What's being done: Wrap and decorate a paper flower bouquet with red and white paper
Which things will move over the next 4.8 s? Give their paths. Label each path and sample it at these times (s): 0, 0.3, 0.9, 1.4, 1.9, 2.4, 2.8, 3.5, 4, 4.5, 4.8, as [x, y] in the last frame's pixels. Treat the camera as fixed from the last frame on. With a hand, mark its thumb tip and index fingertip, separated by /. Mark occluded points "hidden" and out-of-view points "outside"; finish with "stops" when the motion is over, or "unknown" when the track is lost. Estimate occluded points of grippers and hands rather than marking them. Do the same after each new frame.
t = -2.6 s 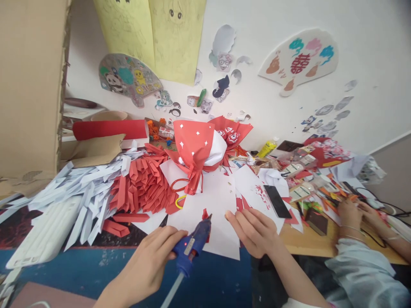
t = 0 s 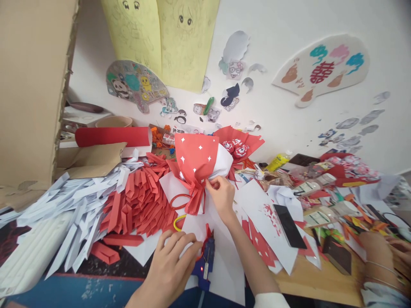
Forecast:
red and white star-patterned paper bouquet: [200, 163] [200, 163] [200, 163] [200, 163] [198, 163] [219, 162] [220, 164] [198, 168] stops
left hand: [191, 248]/[202, 246] [188, 250]/[199, 246] [173, 245]/[181, 240] [177, 277]/[181, 265] [181, 278]/[185, 265] [179, 275]/[186, 265] [177, 275]/[185, 264] [179, 275]/[185, 257] [185, 267]/[192, 251] [188, 269]/[192, 250] [186, 271]/[191, 250]
right hand: [209, 179]/[211, 187] [206, 182]/[212, 190] [205, 201]/[213, 195] [202, 203]/[219, 193] [183, 196]/[190, 193] [208, 196]/[208, 188] [211, 203]/[213, 188] [199, 201]/[199, 193] [287, 259]/[281, 251] [275, 268]/[264, 251] [281, 266]/[274, 255]

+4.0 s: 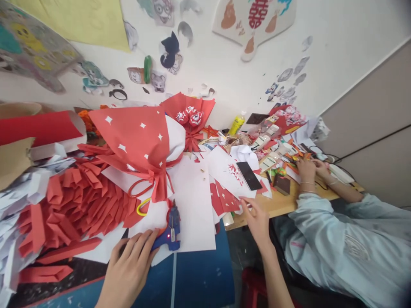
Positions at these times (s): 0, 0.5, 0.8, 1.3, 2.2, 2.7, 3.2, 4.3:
small white paper star: hidden hidden hidden [232, 203] [210, 200] [187, 209] [185, 210] [179, 208]
left hand: [155, 246]/[158, 229] [157, 246]/[158, 228] [156, 249]/[157, 229] [155, 248]/[158, 232] [188, 215]/[191, 209] [184, 207]/[185, 213] [181, 208]/[182, 212] [177, 209]/[177, 214]
right hand: [244, 201]/[240, 197] [238, 212]/[230, 203] [242, 209]/[237, 203] [233, 202]/[233, 203] [212, 199]/[210, 201] [188, 202]/[188, 206] [184, 205]/[185, 208] [181, 207]/[182, 208]

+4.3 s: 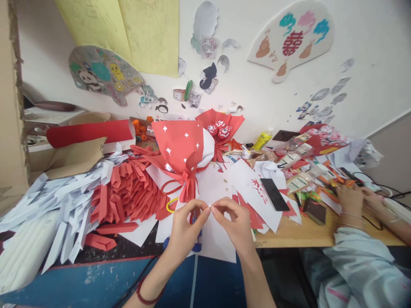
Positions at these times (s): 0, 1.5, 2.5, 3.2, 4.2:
blue hot glue gun: [196, 240] [154, 260] [158, 266] [177, 263] [195, 232]
small white paper star: [211, 208] [215, 228] [203, 249] [214, 233] [196, 199]
left hand: [209, 208]/[208, 214] [122, 279]/[141, 250] [123, 294]/[149, 269] [150, 280]/[167, 256] [180, 215]/[185, 212]
right hand: [213, 207]/[212, 209] [222, 231]/[216, 245] [206, 248]/[202, 258] [221, 236]/[218, 243] [208, 204]/[199, 200]

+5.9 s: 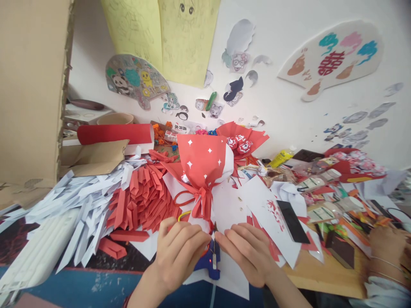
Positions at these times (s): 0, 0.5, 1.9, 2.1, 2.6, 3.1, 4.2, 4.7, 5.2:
small white paper star: [213, 234] [213, 236] [187, 180] [187, 180] [187, 180] [186, 180] [183, 178] [185, 178] hidden
left hand: [203, 234]/[208, 238] [202, 233]/[207, 240] [192, 185]/[193, 187] [192, 184]/[193, 185] [192, 182]/[192, 182] [192, 181]/[193, 181] [187, 186]/[191, 181] [191, 178]/[195, 177] [191, 178]/[194, 177]
right hand: [230, 246]/[216, 234] [226, 243]/[216, 236] [205, 203]/[207, 190] [205, 203]/[207, 190] [204, 204]/[207, 188] [203, 205]/[206, 191] [201, 200]/[201, 189] stops

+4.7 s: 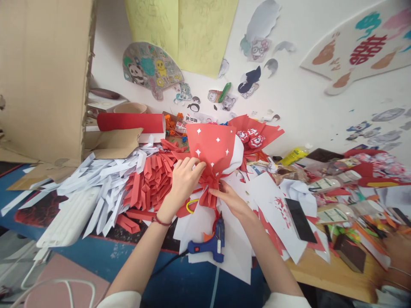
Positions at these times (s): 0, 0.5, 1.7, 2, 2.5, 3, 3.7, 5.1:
left hand: [202, 167]/[205, 166] [201, 166]/[204, 166] [200, 166]/[200, 169] [199, 165]/[199, 169] [201, 164]/[199, 167] [200, 168]/[201, 166] [202, 171]/[208, 159] [189, 224]/[193, 218]

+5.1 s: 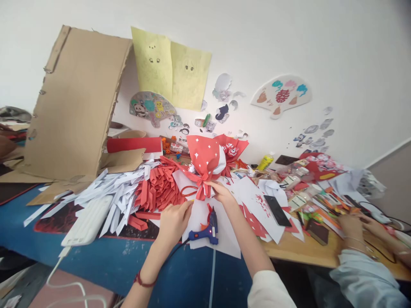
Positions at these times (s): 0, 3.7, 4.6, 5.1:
red and white star-patterned paper bouquet: [205, 160] [224, 143] [199, 156] [199, 157]
right hand: [203, 182]/[204, 181] [219, 165]/[231, 158] [195, 174]/[199, 175] [195, 182]/[203, 177]

